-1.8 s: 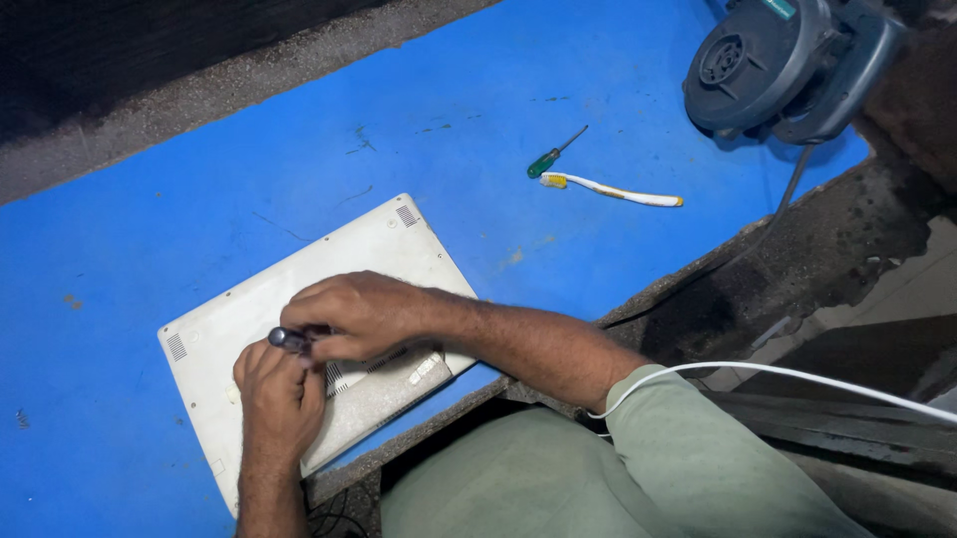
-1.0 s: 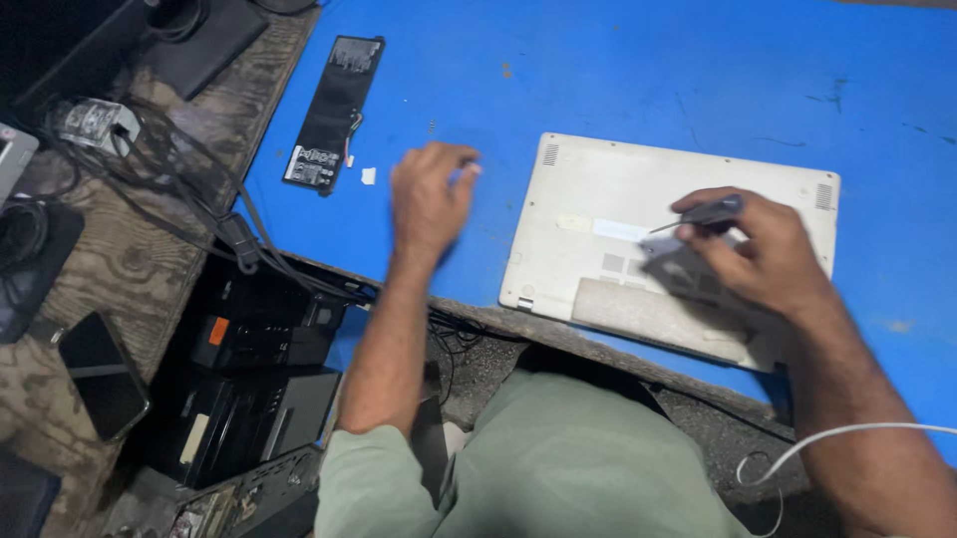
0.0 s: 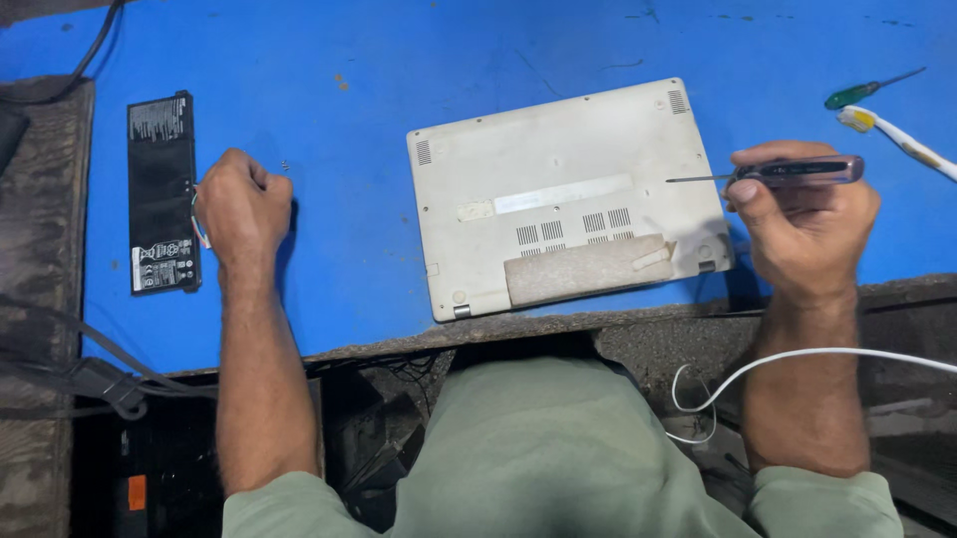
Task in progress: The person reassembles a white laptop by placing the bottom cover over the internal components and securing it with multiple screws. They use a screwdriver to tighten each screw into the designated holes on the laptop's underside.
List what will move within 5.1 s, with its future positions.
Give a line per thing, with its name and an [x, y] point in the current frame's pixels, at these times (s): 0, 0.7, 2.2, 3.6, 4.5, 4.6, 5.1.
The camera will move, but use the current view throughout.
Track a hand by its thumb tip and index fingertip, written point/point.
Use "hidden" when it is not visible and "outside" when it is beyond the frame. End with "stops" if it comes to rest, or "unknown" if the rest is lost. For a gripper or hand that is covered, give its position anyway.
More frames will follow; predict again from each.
dark-handled screwdriver: [775, 173] [864, 163] [772, 100] [759, 117] [727, 132] stops
tiny metal screw: hidden [674, 133] [704, 148] hidden hidden hidden hidden
left hand: [272, 176]/[262, 179] [663, 126]/[665, 130] [699, 163]/[695, 155] [704, 169]/[697, 164] [713, 173]/[694, 177] [713, 175]/[693, 178] [707, 181]/[692, 180]
right hand: [739, 181]/[749, 166] [825, 170]/[856, 143] [763, 121]/[754, 103] [746, 146]/[740, 120] [736, 147]/[726, 130] [737, 147]/[725, 133] [725, 160]/[730, 134]

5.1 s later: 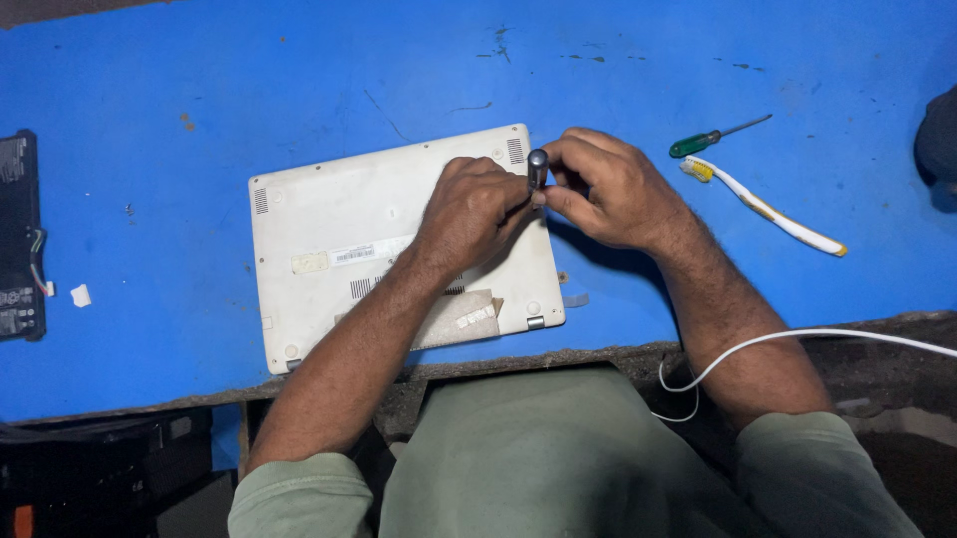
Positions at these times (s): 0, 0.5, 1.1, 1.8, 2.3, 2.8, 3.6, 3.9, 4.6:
dark-handled screwdriver: [537, 173] [547, 176] [542, 174] [546, 172] [550, 183] [563, 166] [637, 123] [633, 155] [611, 158]
left hand: [539, 213]/[526, 212] [542, 213]/[532, 214] [537, 213]/[531, 213] [545, 212]/[533, 213] [505, 244]/[497, 181] [510, 250]/[500, 178] [503, 202]/[487, 211] [479, 192]/[457, 200] [467, 185]/[465, 189]
right hand: [539, 197]/[544, 169] [538, 208]/[537, 169] [526, 202]/[558, 174] [554, 197]/[544, 132] [541, 209]/[521, 158] [559, 184]/[544, 125] [619, 146]/[647, 69] [618, 177]/[642, 111] [595, 180]/[613, 122]

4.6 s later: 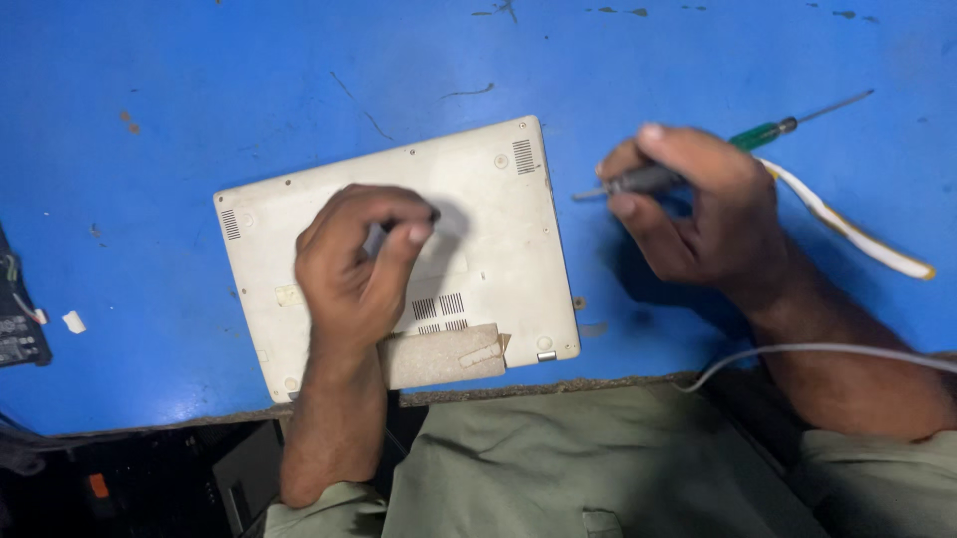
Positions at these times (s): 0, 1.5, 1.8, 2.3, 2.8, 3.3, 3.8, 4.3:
dark-handled screwdriver: [640, 181] [646, 130] [669, 117] [749, 241] [733, 292] [728, 283] [591, 484] [599, 499]
left hand: [430, 223]/[429, 224] outside [333, 474]/[366, 462] [151, 427]/[163, 411] [148, 333]/[138, 330] [120, 362]/[153, 358] [452, 402]/[462, 394] [494, 394]/[504, 388]
right hand: [613, 199]/[649, 135] [635, 134]/[664, 99] [659, 122]/[716, 66] [742, 253]/[860, 192] [737, 289]/[830, 268] [732, 282]/[825, 265] [579, 486]/[659, 488] [578, 495]/[647, 514]

